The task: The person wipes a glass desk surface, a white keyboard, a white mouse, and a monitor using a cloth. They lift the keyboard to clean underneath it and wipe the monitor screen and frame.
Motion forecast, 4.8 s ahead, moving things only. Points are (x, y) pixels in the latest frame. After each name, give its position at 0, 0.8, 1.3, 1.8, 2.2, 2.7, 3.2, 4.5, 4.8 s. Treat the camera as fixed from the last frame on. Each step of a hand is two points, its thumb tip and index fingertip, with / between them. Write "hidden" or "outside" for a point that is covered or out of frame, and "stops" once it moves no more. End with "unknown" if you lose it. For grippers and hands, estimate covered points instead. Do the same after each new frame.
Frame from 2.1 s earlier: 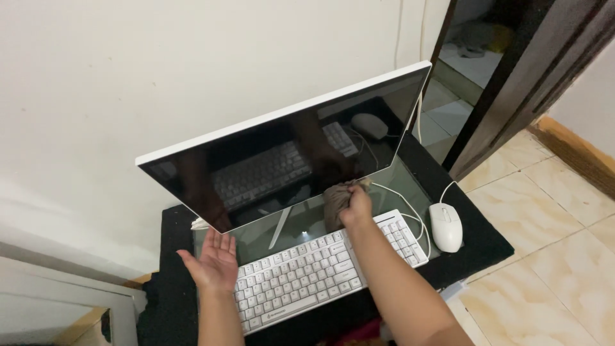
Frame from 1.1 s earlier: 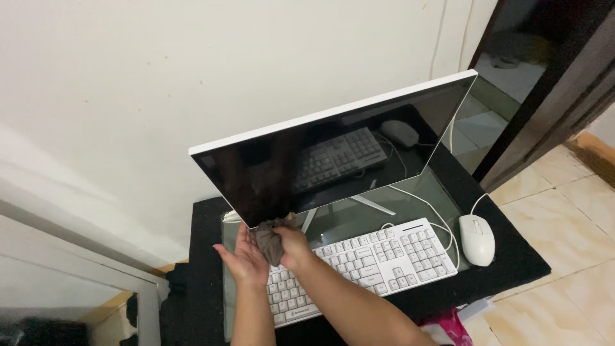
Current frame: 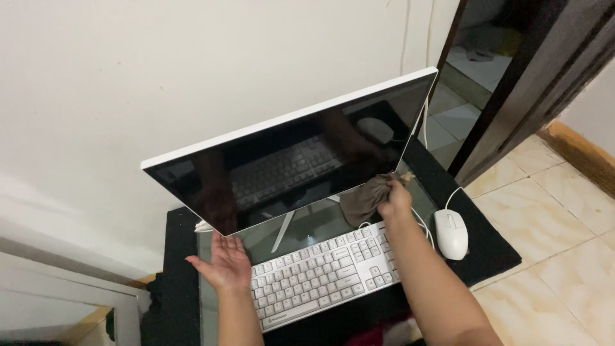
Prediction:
gray-brown cleaning cloth: (366, 199) (276, 236) (312, 145) (303, 126) (372, 103) (237, 150) (257, 165) (238, 229) (299, 242)
left hand: (187, 261)/(218, 228) (191, 259)/(216, 226) (166, 219)/(130, 203) (140, 171)/(147, 157) (127, 180)/(117, 146) (275, 178)/(260, 136) (234, 158)/(234, 134) (220, 239)/(199, 220) (286, 242)/(271, 224)
right hand: (387, 182)/(386, 180) (277, 226)/(271, 226) (320, 148)/(317, 128) (303, 121)/(294, 109) (355, 96)/(347, 90) (260, 163)/(240, 83) (344, 263)/(352, 196) (419, 293)/(429, 234) (327, 287)/(330, 222)

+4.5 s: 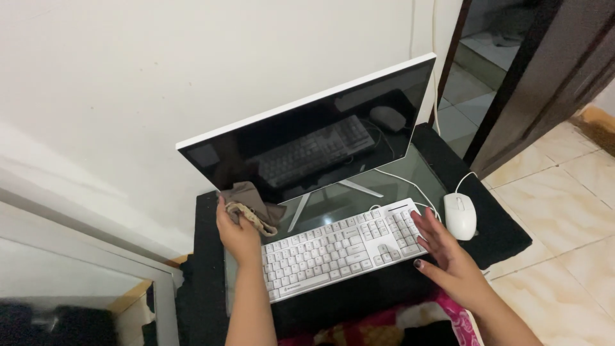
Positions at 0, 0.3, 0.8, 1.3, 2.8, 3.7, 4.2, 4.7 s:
gray-brown cleaning cloth: (253, 207) (307, 217) (257, 113) (404, 64) (406, 153) (273, 219) (297, 96) (280, 192)
left hand: (237, 215)/(219, 198) (295, 217)/(282, 201) (241, 130)/(231, 111) (240, 132)/(231, 115) (242, 132)/(233, 109) (232, 136)/(220, 104) (141, 172)/(172, 132) (150, 179)/(171, 138)
right hand: (418, 264)/(429, 210) (331, 257)/(336, 199) (273, 145)/(268, 107) (408, 73)/(414, 52) (410, 154)/(400, 154) (277, 216)/(269, 219) (284, 134)/(291, 110) (295, 196)/(285, 191)

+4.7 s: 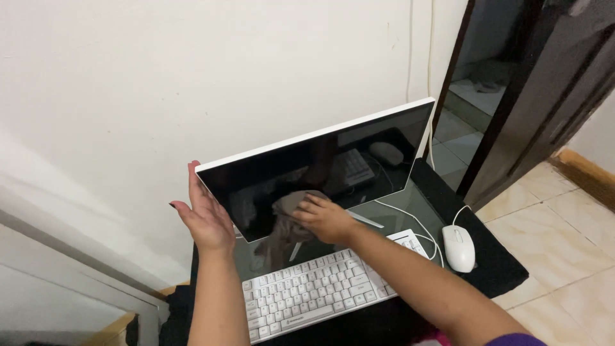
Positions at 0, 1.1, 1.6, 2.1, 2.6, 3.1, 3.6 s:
gray-brown cleaning cloth: (289, 221) (371, 179) (348, 204) (347, 179) (300, 214) (287, 236) (383, 199)
left hand: (171, 205)/(192, 165) (176, 208)/(190, 163) (181, 207)/(191, 165) (182, 207)/(190, 165) (180, 209)/(193, 165) (183, 212)/(195, 169) (185, 207)/(194, 163)
right hand: (304, 225)/(295, 219) (370, 192)/(367, 174) (357, 229)/(356, 207) (345, 179)/(361, 158) (304, 225)/(301, 216) (297, 244)/(291, 241) (368, 215)/(382, 204)

